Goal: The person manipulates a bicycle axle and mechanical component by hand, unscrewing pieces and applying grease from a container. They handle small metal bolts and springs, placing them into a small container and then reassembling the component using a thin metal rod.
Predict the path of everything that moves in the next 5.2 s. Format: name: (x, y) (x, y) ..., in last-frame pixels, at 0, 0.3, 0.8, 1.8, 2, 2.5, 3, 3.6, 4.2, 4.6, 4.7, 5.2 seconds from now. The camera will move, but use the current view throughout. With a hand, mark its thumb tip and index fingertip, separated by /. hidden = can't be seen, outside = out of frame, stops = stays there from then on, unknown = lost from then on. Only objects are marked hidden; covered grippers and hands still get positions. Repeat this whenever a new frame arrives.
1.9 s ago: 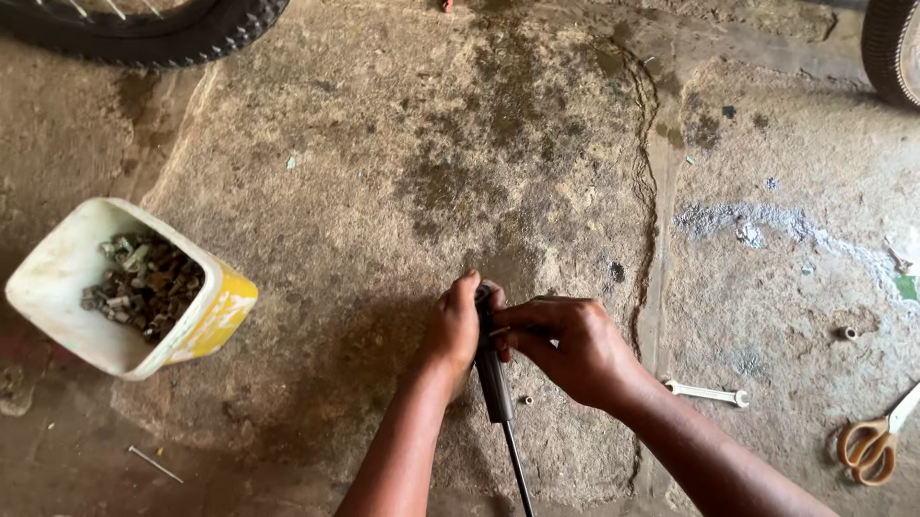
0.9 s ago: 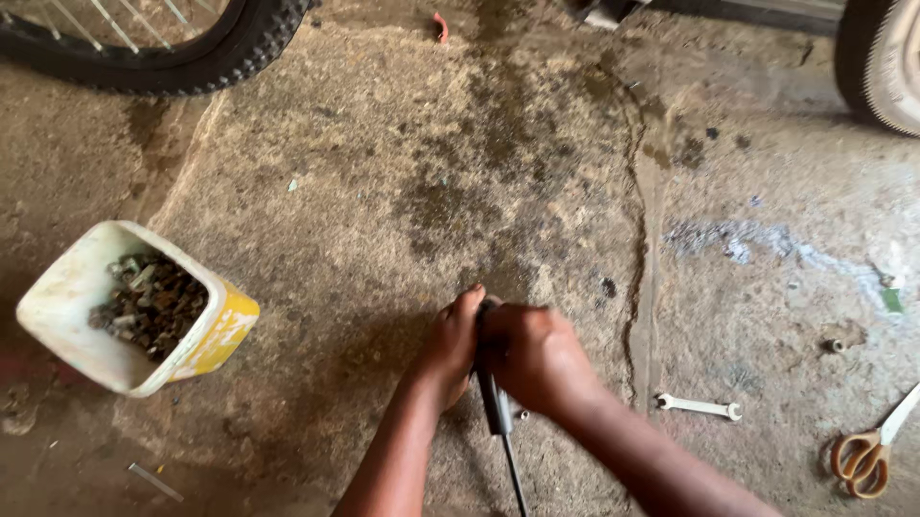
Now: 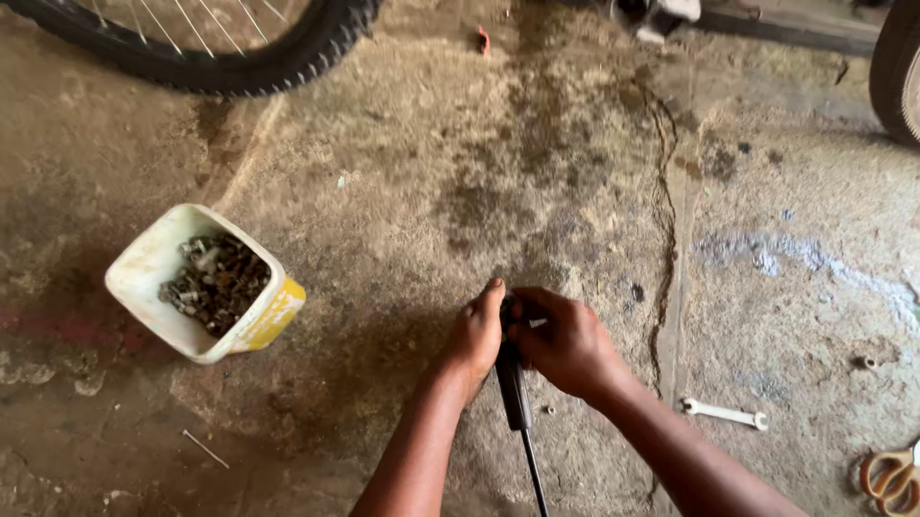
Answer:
black gas strut with thin rod and end bracket: (515, 401) (514, 405) (496, 410) (489, 436) (489, 447) (475, 457) (442, 470) (503, 421) (534, 403) (527, 399) (528, 407) (540, 404)
left hand: (494, 286)/(518, 324) (494, 286)/(516, 330) (468, 289)/(494, 328) (496, 303)/(499, 354) (489, 308)/(502, 354) (491, 318)/(499, 346) (452, 365)/(463, 398) (480, 303)/(530, 304) (528, 297)/(561, 320) (501, 294)/(547, 316) (487, 305)/(547, 318) (567, 350)/(530, 287)
right hand: (523, 333)/(515, 301) (513, 330)/(511, 314) (501, 355)/(499, 334) (527, 364)/(535, 363) (494, 373)/(486, 363) (464, 403)/(460, 390) (464, 382)/(475, 350) (520, 335)/(521, 319) (540, 338)/(543, 335) (533, 338)/(534, 329) (532, 337)/(533, 327) (563, 310)/(549, 302)

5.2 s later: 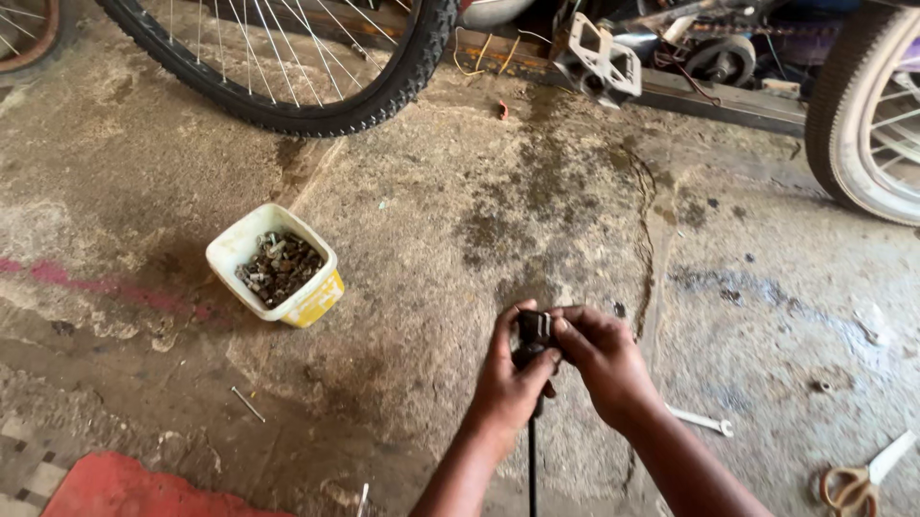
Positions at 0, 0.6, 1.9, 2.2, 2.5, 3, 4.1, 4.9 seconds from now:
black gas strut with thin rod and end bracket: (533, 401) (537, 410) (508, 359) (499, 338) (505, 352) (489, 423) (526, 415) (533, 408)
left hand: (556, 352)/(532, 306) (563, 359)/(548, 307) (504, 259)/(503, 289) (478, 230)/(486, 257) (523, 274)/(498, 274) (505, 344)/(488, 337) (543, 349)/(530, 334) (510, 315)/(535, 334)
right hand: (557, 328)/(546, 323) (549, 332)/(546, 322) (533, 434)/(516, 454) (545, 412)/(537, 445) (527, 429)/(517, 458) (522, 451)/(510, 470) (541, 336)/(537, 333) (545, 338)/(543, 336)

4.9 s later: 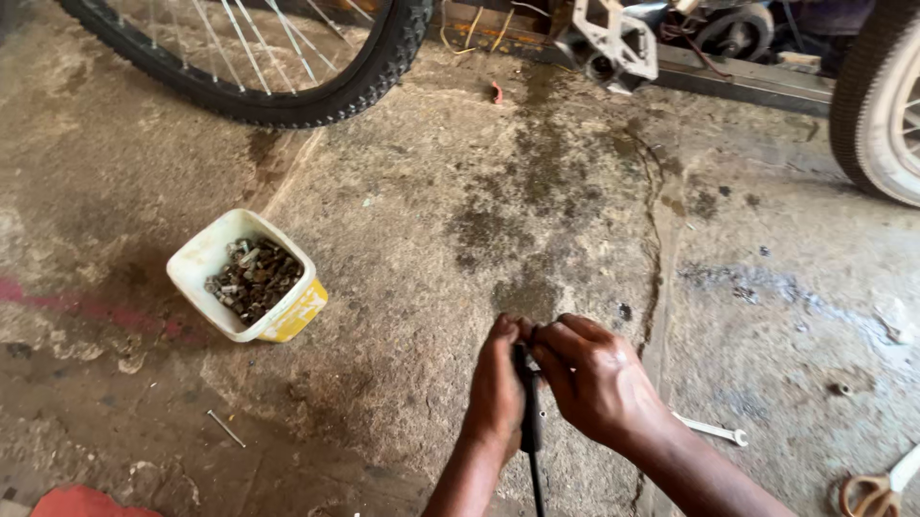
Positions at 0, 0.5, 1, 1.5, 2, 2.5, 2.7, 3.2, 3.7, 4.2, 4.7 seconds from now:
black gas strut with thin rod and end bracket: (530, 424) (540, 422) (555, 428) (591, 448) (616, 364) (581, 365) (571, 356) (571, 400) (588, 416) stops
left hand: (500, 320)/(530, 339) (513, 325)/(553, 338) (567, 343)/(567, 345) (629, 358)/(628, 335) (640, 348)/(608, 319) (605, 336)/(572, 312) (596, 339)/(570, 316) (587, 355)/(576, 313) (608, 354)/(599, 314) (606, 355)/(596, 318) (612, 343)/(606, 317)
right hand: (540, 346)/(538, 342) (554, 347)/(549, 337) (579, 350)/(574, 344) (647, 347)/(621, 355) (623, 341)/(600, 345) (586, 345)/(566, 330) (581, 340)/(561, 329) (592, 327)/(583, 333) (607, 342)/(589, 347) (600, 351)/(587, 349) (609, 335)/(608, 357)

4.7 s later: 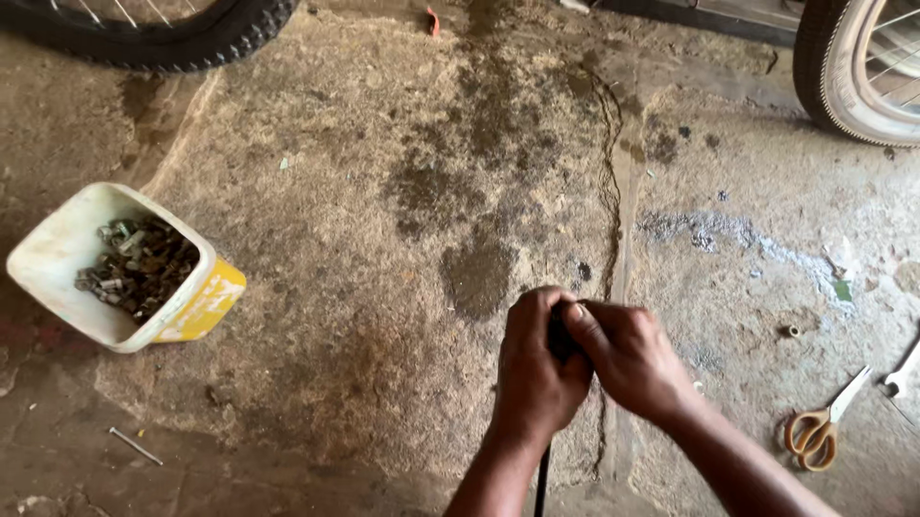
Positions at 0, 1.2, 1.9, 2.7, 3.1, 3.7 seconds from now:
black gas strut with thin rod and end bracket: (553, 402) (537, 396) (542, 407) (541, 414) (527, 405) (534, 408)
left hand: (575, 325)/(567, 296) (549, 332)/(536, 301) (552, 334)/(540, 302) (547, 356)/(526, 308) (534, 349)/(519, 307) (538, 350)/(523, 308)
right hand: (571, 313)/(570, 334) (542, 312)/(536, 320) (549, 316)/(543, 330) (543, 307)/(535, 321) (535, 308)/(517, 327) (532, 307)/(511, 327)

